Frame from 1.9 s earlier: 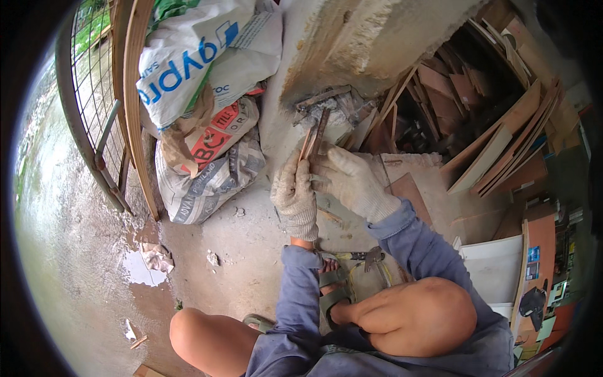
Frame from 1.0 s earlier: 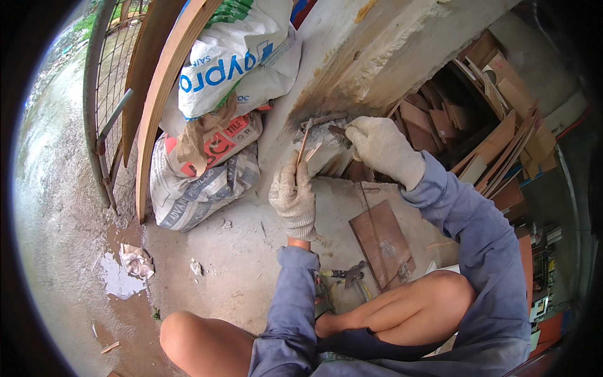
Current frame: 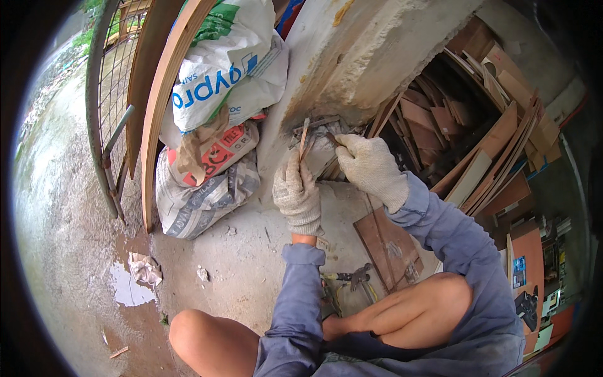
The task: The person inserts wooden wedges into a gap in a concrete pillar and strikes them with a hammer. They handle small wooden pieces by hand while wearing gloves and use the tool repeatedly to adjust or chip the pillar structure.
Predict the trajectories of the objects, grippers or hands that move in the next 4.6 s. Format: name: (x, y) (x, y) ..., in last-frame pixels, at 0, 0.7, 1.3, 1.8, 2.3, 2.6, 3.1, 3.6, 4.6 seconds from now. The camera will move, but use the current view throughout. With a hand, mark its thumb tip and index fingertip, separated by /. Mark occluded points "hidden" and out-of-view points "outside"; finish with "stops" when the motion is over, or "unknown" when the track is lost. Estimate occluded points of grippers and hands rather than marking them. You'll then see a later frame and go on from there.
wide wooden wedge with grey tip: (303, 139) (306, 138) (307, 138) (287, 141) (308, 135) (306, 136) (306, 137) (311, 130) (284, 144)
thin pale wooden wedge: (310, 148) hidden hidden (298, 152) hidden hidden hidden hidden hidden
dark flat narrow strip: (334, 141) (337, 138) (339, 136) (330, 138) (336, 134) (341, 132) (329, 133) (326, 135) (320, 137)
left hand: (301, 162)/(296, 150) (303, 161)/(300, 147) (302, 162)/(299, 150) (289, 163)/(283, 151) (303, 159)/(299, 145) (303, 158)/(301, 144) (304, 160)/(300, 147) (304, 153)/(303, 140) (288, 164)/(280, 152)
right hand: (342, 148)/(340, 140) (333, 143)/(339, 138) (348, 142)/(346, 132) (340, 149)/(340, 141) (331, 135)/(341, 134) (350, 141)/(358, 149) (335, 145)/(341, 145) (340, 131)/(343, 129) (338, 158)/(328, 145)

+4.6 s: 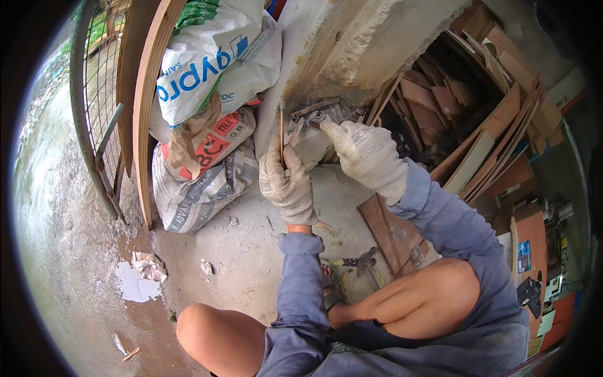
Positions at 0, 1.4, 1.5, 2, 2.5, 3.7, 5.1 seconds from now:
wide wooden wedge with grey tip: (282, 128) (301, 120) (300, 120) (301, 122) (307, 122) (295, 122) (306, 123)
dark flat narrow strip: (320, 120) (328, 114) (325, 115) (329, 113) (339, 113) (327, 115) (329, 105)
left hand: (287, 149)/(277, 137) (301, 146)/(293, 133) (300, 145)/(293, 132) (300, 149)/(294, 135) (304, 147)/(299, 133) (295, 146)/(286, 133) (304, 147)/(298, 134)
right hand: (340, 142)/(329, 127) (341, 122)/(345, 122) (337, 127)/(340, 125) (341, 125)/(346, 124) (347, 114)/(355, 120) (345, 119)/(345, 119) (337, 112)/(341, 111)

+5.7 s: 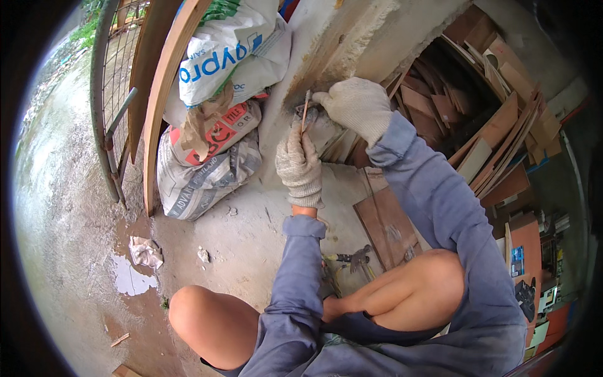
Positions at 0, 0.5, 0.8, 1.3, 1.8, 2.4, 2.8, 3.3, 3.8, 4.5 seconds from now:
dark flat narrow strip: hidden hidden hidden (342, 110) (332, 108) (337, 110) (329, 115) hidden hidden hidden
right hand: (319, 96)/(335, 100) (335, 107)/(339, 102) (338, 93)/(342, 93) (353, 109)/(354, 101) (342, 106)/(343, 102) (356, 119)/(348, 109) (346, 131)/(345, 125) (335, 101)/(340, 105) (334, 100)/(338, 95) (331, 103)/(337, 100)

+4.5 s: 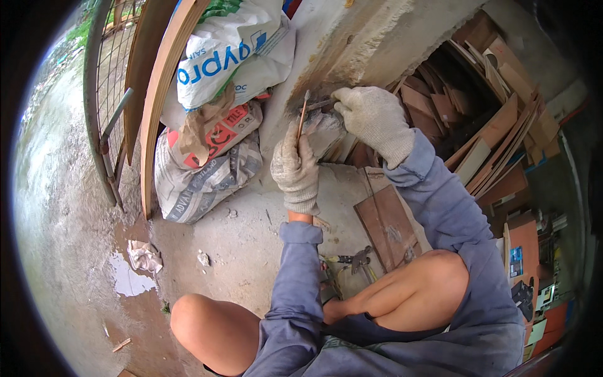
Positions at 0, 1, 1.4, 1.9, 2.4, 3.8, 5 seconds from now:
wide wooden wedge with grey tip: (302, 115) (320, 163) (296, 160) (303, 144) (312, 133) stops
thin pale wooden wedge: hidden (328, 167) (322, 178) (306, 142) (318, 129) stops
left hand: (300, 137)/(294, 123) (314, 181)/(312, 168) (297, 178)/(286, 169) (304, 152)/(295, 143) (303, 155)/(303, 136) (299, 153)/(308, 132) (299, 156)/(306, 137)
right hand: (336, 106)/(341, 103) (328, 185)/(325, 174) (316, 188)/(311, 185) (320, 164)/(321, 143) (320, 147)/(323, 142) (324, 138)/(325, 135) (326, 156)/(328, 137)

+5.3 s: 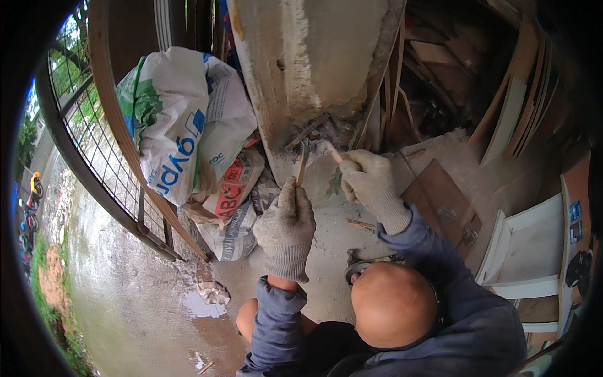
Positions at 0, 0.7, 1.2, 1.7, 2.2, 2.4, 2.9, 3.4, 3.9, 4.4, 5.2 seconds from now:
wide wooden wedge with grey tip: (302, 165) (307, 168) (299, 164) (288, 170) (298, 164) (299, 171) (285, 171) (296, 175) (308, 164) (305, 158) (301, 162)
thin pale wooden wedge: (334, 154) (330, 158) (325, 146) (318, 146) (319, 147) (329, 168) (329, 160) (334, 153) (325, 150) (321, 140) (331, 154)
left hand: (298, 192)/(291, 181) (305, 186)/(296, 180) (294, 189)/(286, 181) (285, 197)/(277, 188) (294, 188)/(286, 180) (293, 189)/(294, 185) (281, 191)/(277, 185) (292, 190)/(283, 185) (305, 184)/(299, 178) (301, 179)/(294, 171) (297, 186)/(290, 175)
right hand: (345, 162)/(341, 156) (336, 170)/(336, 162) (333, 161)/(331, 150) (321, 163)/(320, 151) (329, 173)/(326, 156) (340, 191)/(338, 172) (340, 180)/(335, 161) (342, 168)/(337, 155) (331, 164)/(329, 149) (329, 158)/(328, 146) (342, 174)/(344, 159)

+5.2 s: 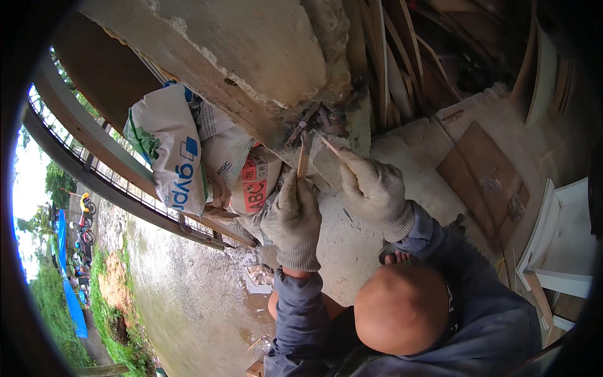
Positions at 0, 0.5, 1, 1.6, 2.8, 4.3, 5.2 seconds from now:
wide wooden wedge with grey tip: (303, 156) (313, 189) (307, 199) (322, 226) (346, 217) hidden hidden
thin pale wooden wedge: (329, 145) (332, 179) (301, 213) hidden hidden hidden hidden
claw hammer with metal shaft: (458, 225) (458, 225) (458, 225) (458, 225) (450, 186) (381, 128) (375, 147)
left hand: (302, 182)/(294, 172) (308, 205)/(320, 196) (299, 214)/(323, 224) (323, 240)/(318, 236) (362, 243)/(354, 240) (352, 236)/(348, 234) (351, 239)/(349, 237)
right hand: (346, 164)/(343, 149) (349, 194)/(344, 182) (326, 231)/(320, 218) (419, 251)/(411, 245) (460, 209)/(458, 205) (398, 218)/(392, 169) (384, 241)/(391, 188)

